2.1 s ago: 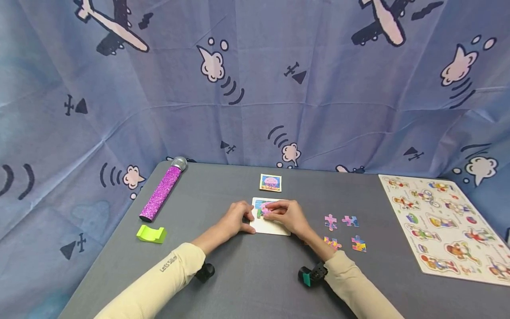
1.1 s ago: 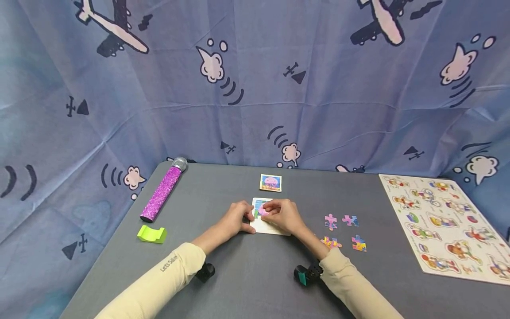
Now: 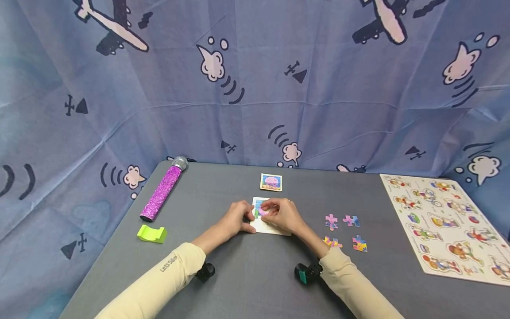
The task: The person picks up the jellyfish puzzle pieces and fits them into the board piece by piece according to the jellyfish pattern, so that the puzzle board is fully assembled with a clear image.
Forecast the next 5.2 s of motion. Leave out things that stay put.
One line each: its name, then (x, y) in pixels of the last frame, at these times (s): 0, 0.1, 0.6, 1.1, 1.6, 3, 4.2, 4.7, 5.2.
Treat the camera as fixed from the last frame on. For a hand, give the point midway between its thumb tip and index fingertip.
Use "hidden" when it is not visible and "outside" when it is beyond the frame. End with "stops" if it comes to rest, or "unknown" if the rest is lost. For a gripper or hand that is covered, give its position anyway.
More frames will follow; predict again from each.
right hand: (271, 212) (270, 213) (270, 212) (270, 212) (272, 212) (305, 208) (344, 219) (343, 222) (344, 213)

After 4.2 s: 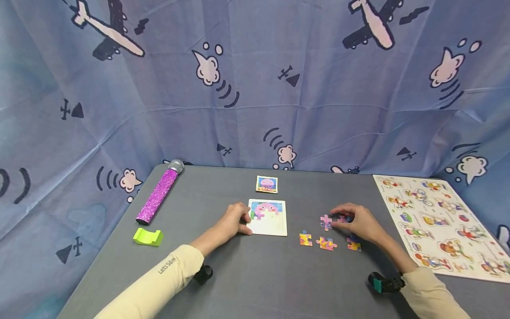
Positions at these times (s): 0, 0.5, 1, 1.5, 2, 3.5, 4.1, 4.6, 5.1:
pink puzzle piece: (326, 222) (326, 222) (325, 212) (319, 212) (312, 211) (281, 211) (269, 213) stops
right hand: (339, 219) (337, 222) (338, 213) (332, 212) (325, 211) (294, 211) (282, 214) stops

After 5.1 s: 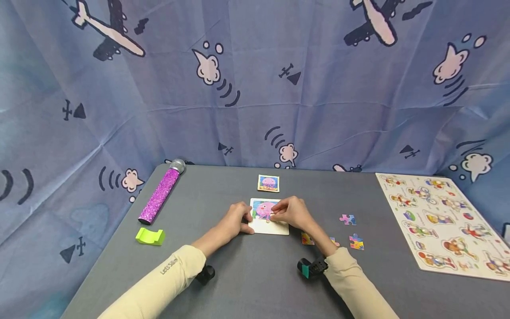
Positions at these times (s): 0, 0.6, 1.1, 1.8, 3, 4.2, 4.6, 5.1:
right hand: (280, 214) (281, 211) (279, 212) (300, 205) (349, 207) (361, 217) (362, 215) (357, 215)

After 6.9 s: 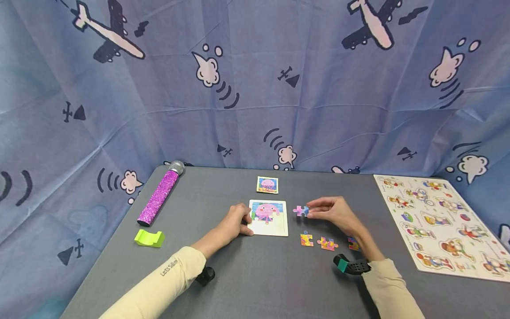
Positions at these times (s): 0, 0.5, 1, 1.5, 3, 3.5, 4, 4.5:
pink and blue puzzle piece: (301, 211) (291, 211) (281, 215) stops
right hand: (316, 210) (305, 209) (295, 214) (291, 214) (288, 216) (293, 211) (312, 215) (321, 231)

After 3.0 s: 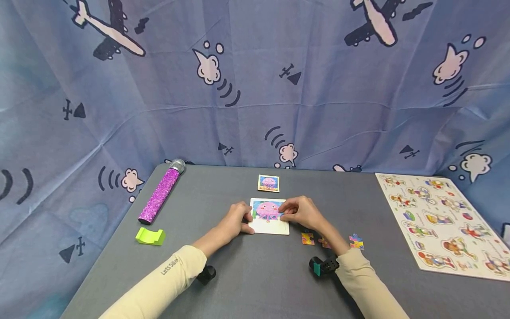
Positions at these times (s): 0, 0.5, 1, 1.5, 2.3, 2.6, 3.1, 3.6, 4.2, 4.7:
yellow and orange corner puzzle piece: (308, 238) (308, 238) (308, 238) (308, 238) (307, 237) (308, 233) (304, 226) (296, 223) (275, 221) (261, 223)
right hand: (289, 215) (294, 210) (313, 213) (323, 230) (318, 238) (320, 233) (317, 227) (308, 223) (289, 221) (274, 222)

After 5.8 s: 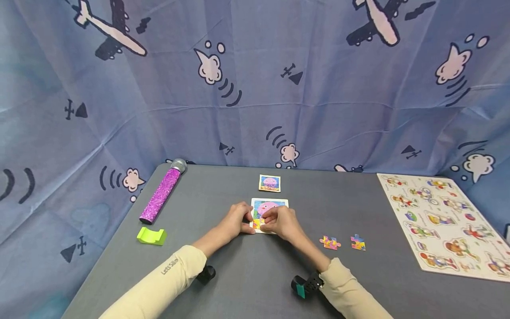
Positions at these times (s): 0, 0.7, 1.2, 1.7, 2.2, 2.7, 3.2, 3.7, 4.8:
orange and pink puzzle piece: (330, 243) (330, 243) (330, 243) (330, 243) (330, 243) (330, 244) (328, 238) (318, 231) (286, 225)
right hand: (271, 223) (270, 222) (275, 218) (300, 215) (333, 222) (340, 240) (338, 236) (332, 230) (300, 223)

